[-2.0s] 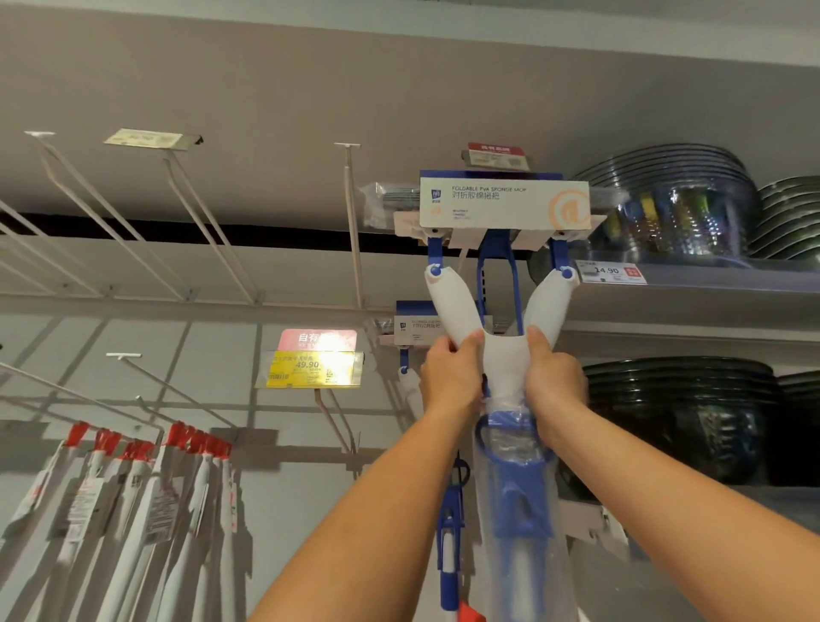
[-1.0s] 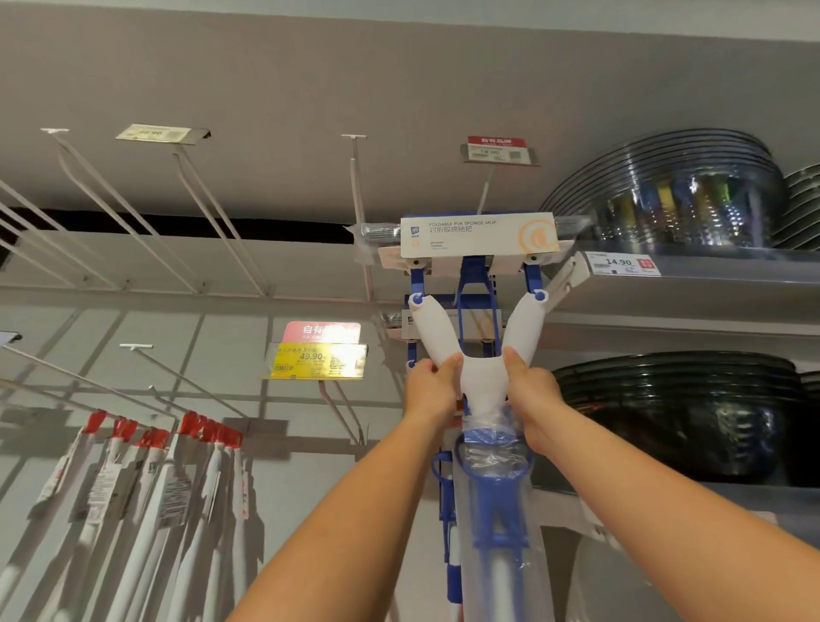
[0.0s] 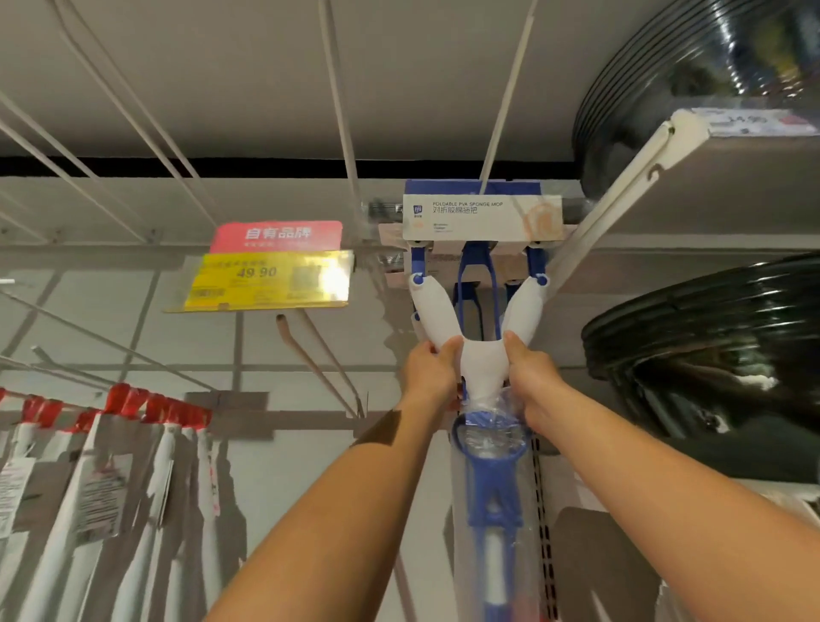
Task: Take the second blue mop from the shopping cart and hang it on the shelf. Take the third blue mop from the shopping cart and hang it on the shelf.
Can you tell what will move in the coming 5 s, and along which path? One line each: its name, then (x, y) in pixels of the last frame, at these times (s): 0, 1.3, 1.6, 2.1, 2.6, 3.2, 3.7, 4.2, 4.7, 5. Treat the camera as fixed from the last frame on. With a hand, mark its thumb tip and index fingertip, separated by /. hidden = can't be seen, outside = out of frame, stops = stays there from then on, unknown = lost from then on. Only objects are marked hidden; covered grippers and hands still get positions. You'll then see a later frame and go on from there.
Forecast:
blue and white sponge mop: (488, 430) (493, 448) (492, 468) (492, 468) (492, 468) hidden hidden hidden hidden hidden
left hand: (456, 336)/(456, 349) (457, 416)/(455, 411) (441, 463)/(425, 458) (406, 533)/(380, 516) outside unknown
right hand: (501, 333)/(494, 358) (503, 404)/(514, 395) (507, 459)/(517, 447) (516, 523)/(513, 498) outside unknown

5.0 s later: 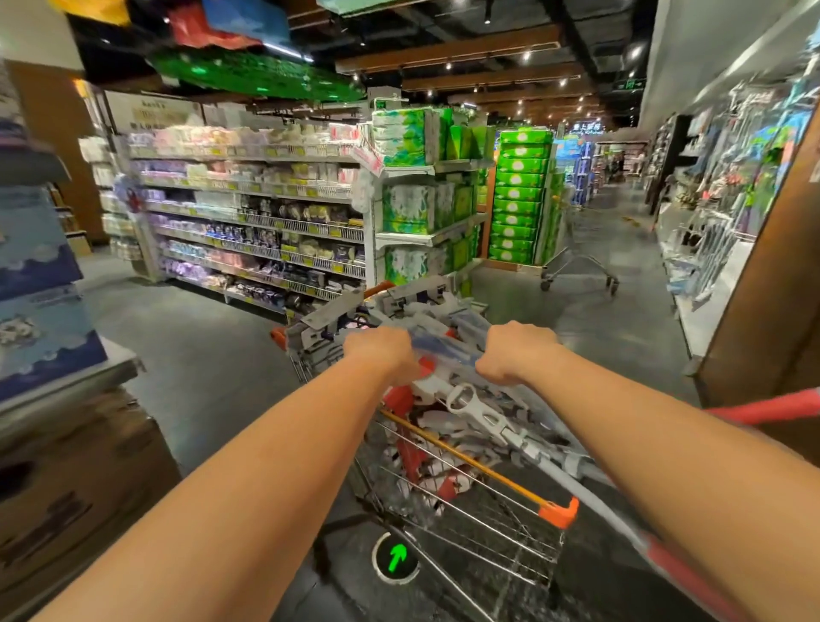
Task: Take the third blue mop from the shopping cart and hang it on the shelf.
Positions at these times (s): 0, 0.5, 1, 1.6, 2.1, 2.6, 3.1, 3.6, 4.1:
blue and white sponge mop: (442, 349) (442, 349) (442, 349) (422, 345) (421, 351) (421, 346) (407, 334) (422, 355) (402, 324)
left hand: (418, 362)/(398, 365) (374, 333)/(366, 332) (386, 327)/(373, 328) (407, 330)/(384, 344) (405, 334)/(396, 343) (402, 329)/(395, 337) (383, 316)/(381, 327) (404, 328)/(403, 347) (378, 300)/(380, 313)
right hand: (484, 356)/(496, 358) (426, 326)/(435, 323) (425, 321)/(429, 320) (417, 324)/(429, 326) (416, 326)/(425, 335) (417, 320)/(425, 330) (399, 309)/(405, 321) (411, 325)/(416, 339) (391, 296)/(394, 307)

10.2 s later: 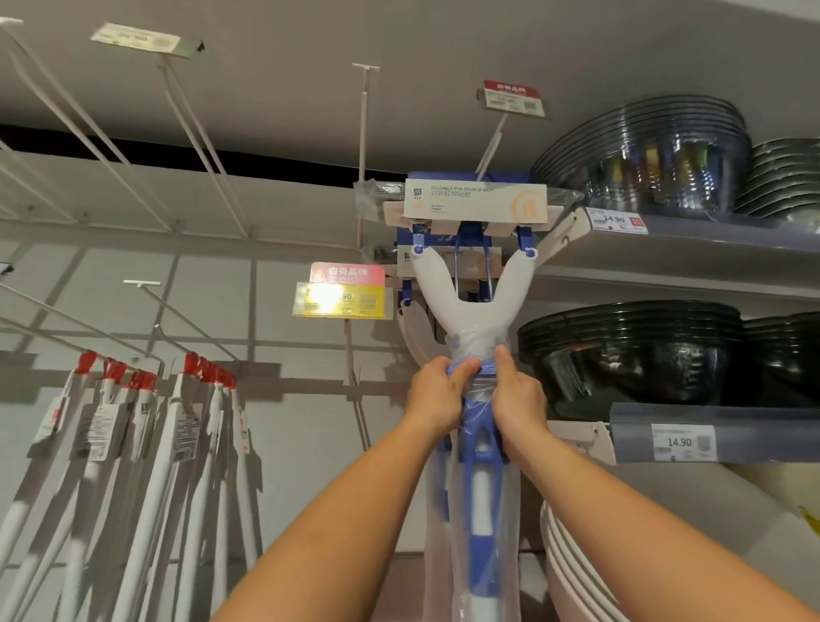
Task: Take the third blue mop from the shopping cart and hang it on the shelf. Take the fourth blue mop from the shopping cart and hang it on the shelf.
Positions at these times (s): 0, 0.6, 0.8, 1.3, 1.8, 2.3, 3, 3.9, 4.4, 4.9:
blue and white sponge mop: (478, 398) (457, 404) (454, 400) (457, 410) (456, 423) (456, 448) (456, 448) hidden hidden hidden
left hand: (478, 355)/(466, 381) (454, 367)/(447, 386) (451, 374)/(446, 390) (453, 389)/(453, 394) (448, 413)/(426, 401) (388, 530)/(368, 523) outside unknown
right hand: (501, 344)/(479, 380) (477, 358)/(462, 388) (472, 366)/(455, 395) (470, 372)/(457, 398) (471, 386)/(477, 406) (440, 537)/(454, 517) outside unknown

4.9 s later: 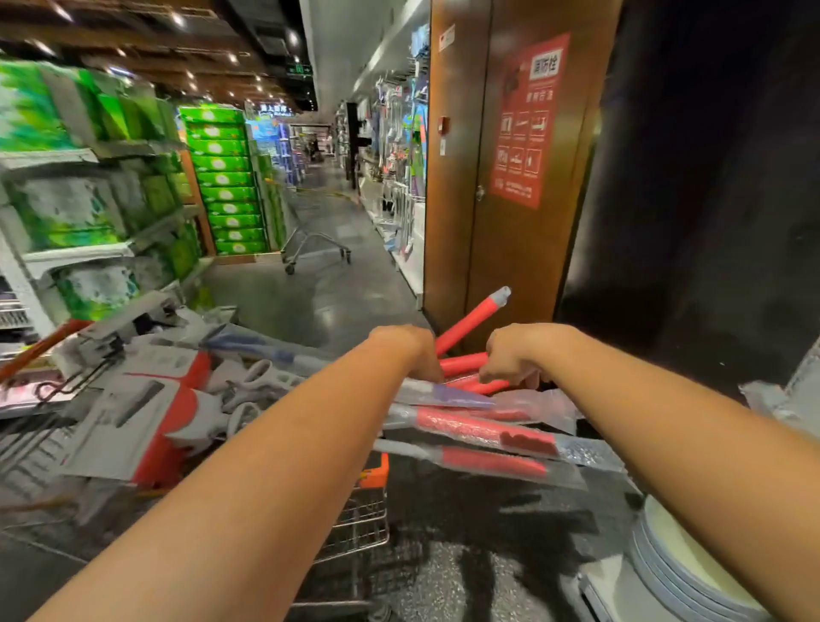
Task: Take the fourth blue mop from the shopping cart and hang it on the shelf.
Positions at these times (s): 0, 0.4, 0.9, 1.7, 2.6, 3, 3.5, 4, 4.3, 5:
blue and white sponge mop: (275, 353) (275, 353) (275, 353) (197, 269) (214, 269) (181, 249) (341, 246) (582, 314) (791, 400) outside
left hand: (440, 380)/(422, 367) (345, 355)/(333, 354) (250, 354)/(237, 357) (228, 345)/(216, 353) (235, 327)/(234, 338) (246, 279)/(252, 289) (361, 236)/(359, 250) (550, 252)/(560, 267) (721, 312)/(741, 321) outside
right hand: (481, 379)/(502, 377) (386, 353)/(399, 351) (281, 348)/(293, 349) (241, 327)/(250, 323) (243, 325)/(252, 338) (263, 279)/(272, 293) (374, 244)/(373, 262) (580, 306)/(575, 336) outside/(808, 332) unknown

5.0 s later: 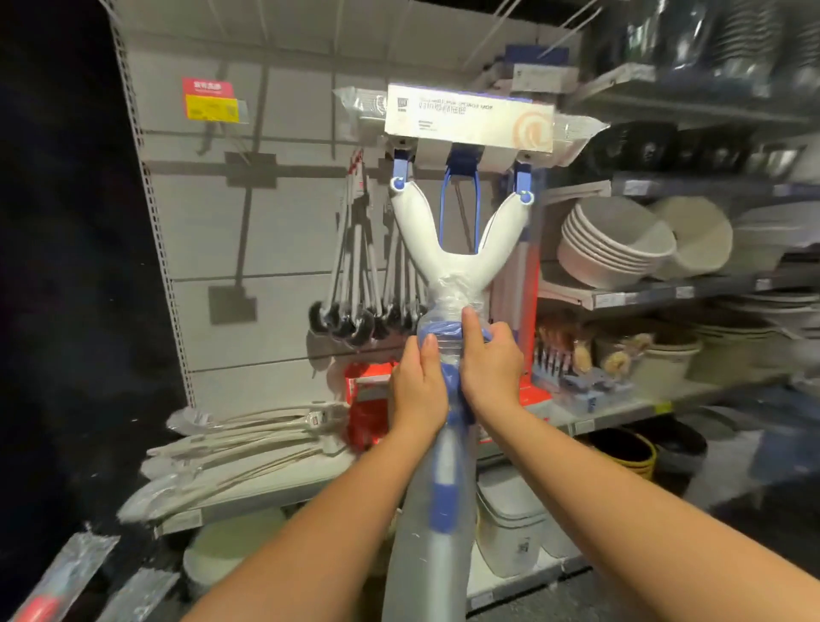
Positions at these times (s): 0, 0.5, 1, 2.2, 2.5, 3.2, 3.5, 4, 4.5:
blue and white sponge mop: (448, 365) (576, 317) (600, 276) (581, 180) (585, 169) (586, 169) (581, 167) (567, 164) (547, 174)
left hand: (429, 332)/(438, 352) (561, 296)/(566, 313) (597, 260)/(587, 273) (579, 162)/(575, 174) (587, 147)/(580, 161) (586, 155)/(583, 165) (581, 152)/(575, 165) (568, 146)/(560, 159) (551, 158)/(545, 166)
right hand: (472, 306)/(475, 338) (595, 271)/(599, 304) (611, 240)/(619, 264) (598, 146)/(592, 166) (603, 134)/(594, 153) (598, 141)/(590, 159) (594, 137)/(588, 155) (578, 134)/(571, 152) (556, 147)/(550, 164)

